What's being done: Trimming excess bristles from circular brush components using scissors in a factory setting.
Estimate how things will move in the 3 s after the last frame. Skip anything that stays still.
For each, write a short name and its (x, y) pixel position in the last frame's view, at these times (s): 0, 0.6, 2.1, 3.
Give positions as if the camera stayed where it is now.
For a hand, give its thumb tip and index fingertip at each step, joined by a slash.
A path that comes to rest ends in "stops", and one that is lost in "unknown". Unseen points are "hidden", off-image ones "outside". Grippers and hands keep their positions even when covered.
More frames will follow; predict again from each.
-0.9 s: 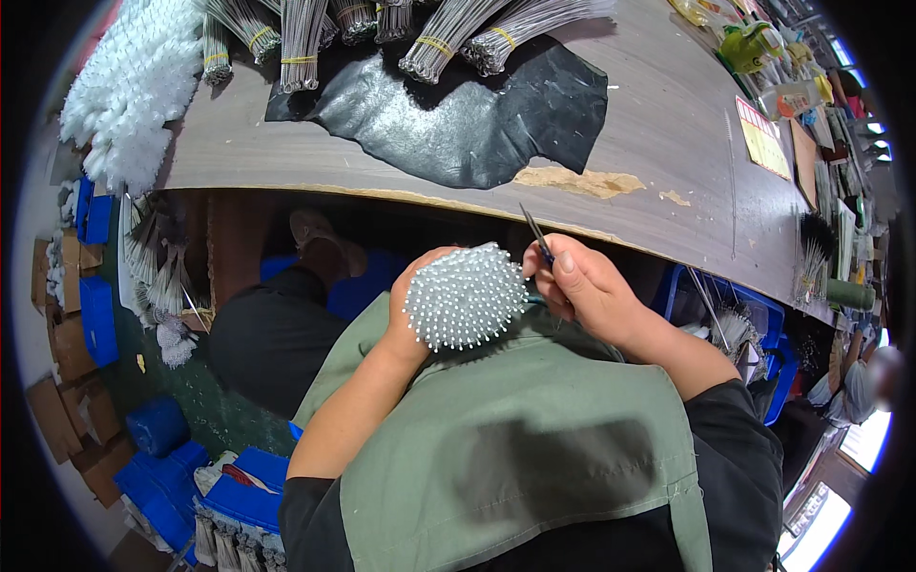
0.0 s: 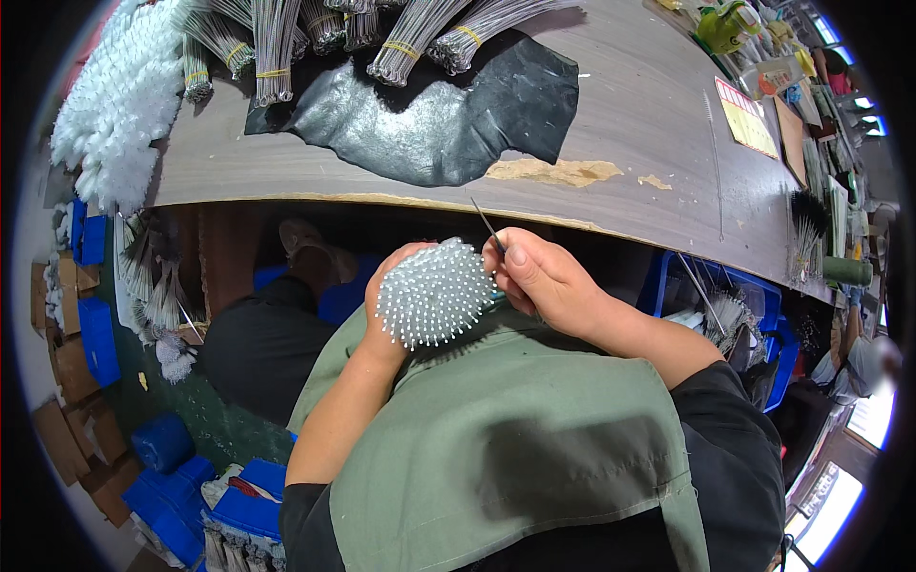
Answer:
bundle of white-tipped brushes: (434, 295) (434, 293) (430, 258) (451, 263)
small blue-handled scissors: (494, 236) (504, 225) (484, 239) (565, 196)
left hand: (425, 273)/(431, 256) (424, 269)/(434, 255) (459, 308)/(448, 261) (466, 318)/(471, 273)
right hand: (510, 246)/(487, 272) (520, 231)/(492, 263) (499, 247)/(489, 227) (581, 189)/(580, 184)

